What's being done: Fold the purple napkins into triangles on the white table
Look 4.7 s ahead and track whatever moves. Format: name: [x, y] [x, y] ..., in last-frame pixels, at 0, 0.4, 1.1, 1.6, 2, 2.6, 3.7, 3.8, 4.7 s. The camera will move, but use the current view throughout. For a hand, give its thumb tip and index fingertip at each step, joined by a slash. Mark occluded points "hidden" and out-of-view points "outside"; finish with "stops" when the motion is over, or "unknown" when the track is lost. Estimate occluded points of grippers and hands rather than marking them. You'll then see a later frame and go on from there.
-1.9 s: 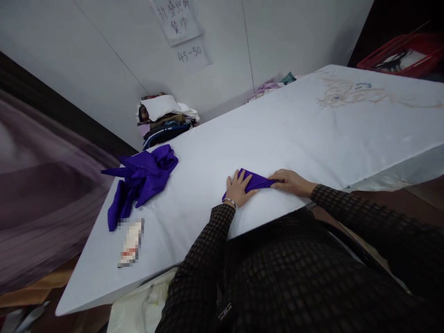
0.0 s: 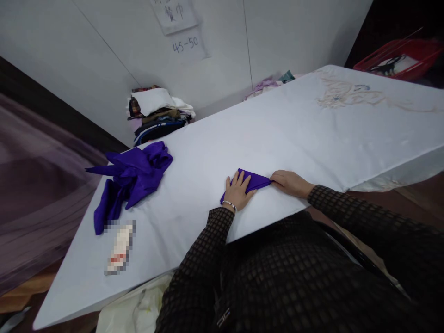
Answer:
right hand: [273, 182]/[269, 184] [276, 182]/[271, 185] [247, 188]/[244, 170] [249, 198]/[247, 176] [249, 198]/[247, 177] [249, 198]/[246, 176] [238, 190]/[235, 173] stops

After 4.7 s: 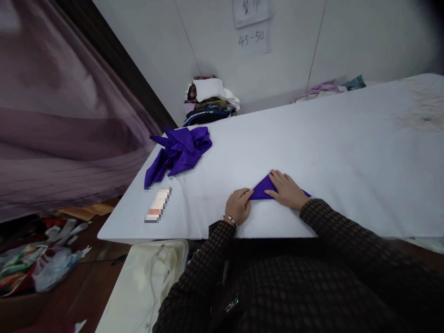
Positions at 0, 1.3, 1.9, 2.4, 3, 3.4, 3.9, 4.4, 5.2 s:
left hand: [249, 201]/[253, 192] [283, 190]/[275, 173] [286, 194]/[273, 175] [286, 193]/[275, 175] unknown
right hand: [266, 191]/[267, 174] [269, 192]/[267, 174] [287, 207]/[285, 184] [314, 204]/[307, 191] [308, 199]/[302, 191] stops

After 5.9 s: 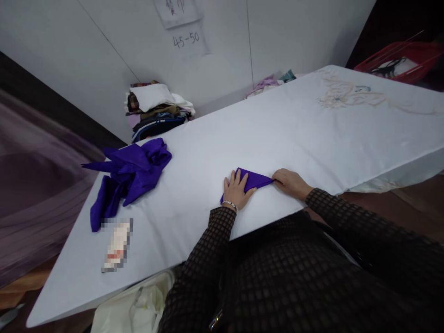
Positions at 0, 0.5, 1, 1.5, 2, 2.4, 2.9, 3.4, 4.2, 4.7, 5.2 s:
right hand: [275, 181]/[271, 183] [276, 181]/[272, 185] [280, 185]/[271, 186] [273, 178]/[271, 180] [265, 185]/[265, 180] [270, 182]/[266, 180] [274, 181]/[272, 184] [276, 184]/[273, 186] [275, 175]/[273, 180] [252, 183]/[247, 177] [239, 193]/[237, 172]

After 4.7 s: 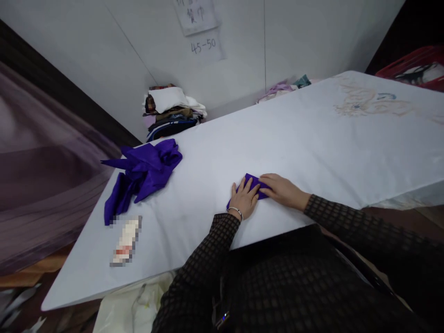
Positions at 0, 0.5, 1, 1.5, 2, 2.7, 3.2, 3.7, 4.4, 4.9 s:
left hand: [257, 196]/[259, 184] [257, 199]/[259, 183] [252, 203]/[247, 186] [244, 202]/[232, 187] [261, 195]/[250, 178] [251, 196]/[238, 181] [251, 195]/[240, 184] [244, 196]/[238, 195] [245, 198]/[236, 183] [251, 198]/[251, 192]
right hand: [261, 190]/[256, 183] [247, 200]/[246, 178] [247, 202]/[246, 182] [248, 203]/[247, 183] [254, 200]/[246, 182] [272, 207]/[267, 185] [275, 188]/[271, 189] [273, 191]/[276, 191] [270, 176]/[269, 175] [282, 169]/[279, 170]

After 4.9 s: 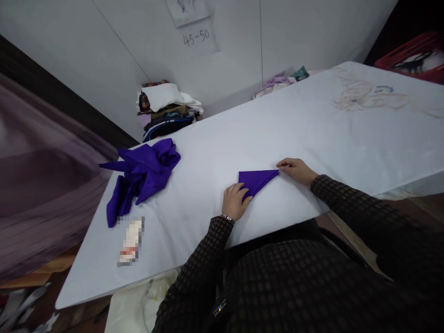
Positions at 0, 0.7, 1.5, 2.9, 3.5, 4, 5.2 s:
left hand: [251, 197]/[250, 190] [254, 196]/[251, 186] [252, 194]/[250, 186] [252, 193]/[250, 186] [252, 193]/[251, 186] [248, 199]/[256, 186] [258, 212]/[247, 193]
right hand: [280, 168]/[277, 168] [277, 174]/[271, 172] [276, 174]/[271, 173] [275, 175]/[270, 174] [274, 174]/[273, 175] [276, 173]/[274, 175] [259, 196]/[255, 177]

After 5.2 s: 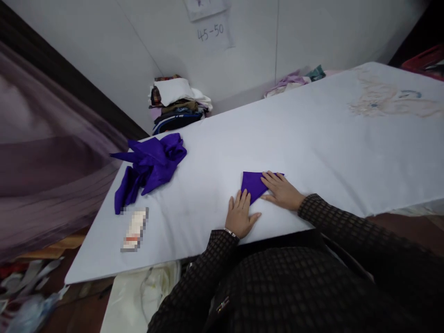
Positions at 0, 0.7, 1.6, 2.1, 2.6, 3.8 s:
left hand: [259, 214]/[250, 194] [265, 185]/[253, 172] [255, 197]/[249, 181] [258, 196]/[248, 180] [260, 194]/[248, 180] [247, 199]/[247, 192]
right hand: [262, 198]/[260, 178] [262, 198]/[260, 179] [246, 201]/[245, 179] [259, 195]/[259, 176] [292, 177]/[286, 170] [263, 185]/[262, 179]

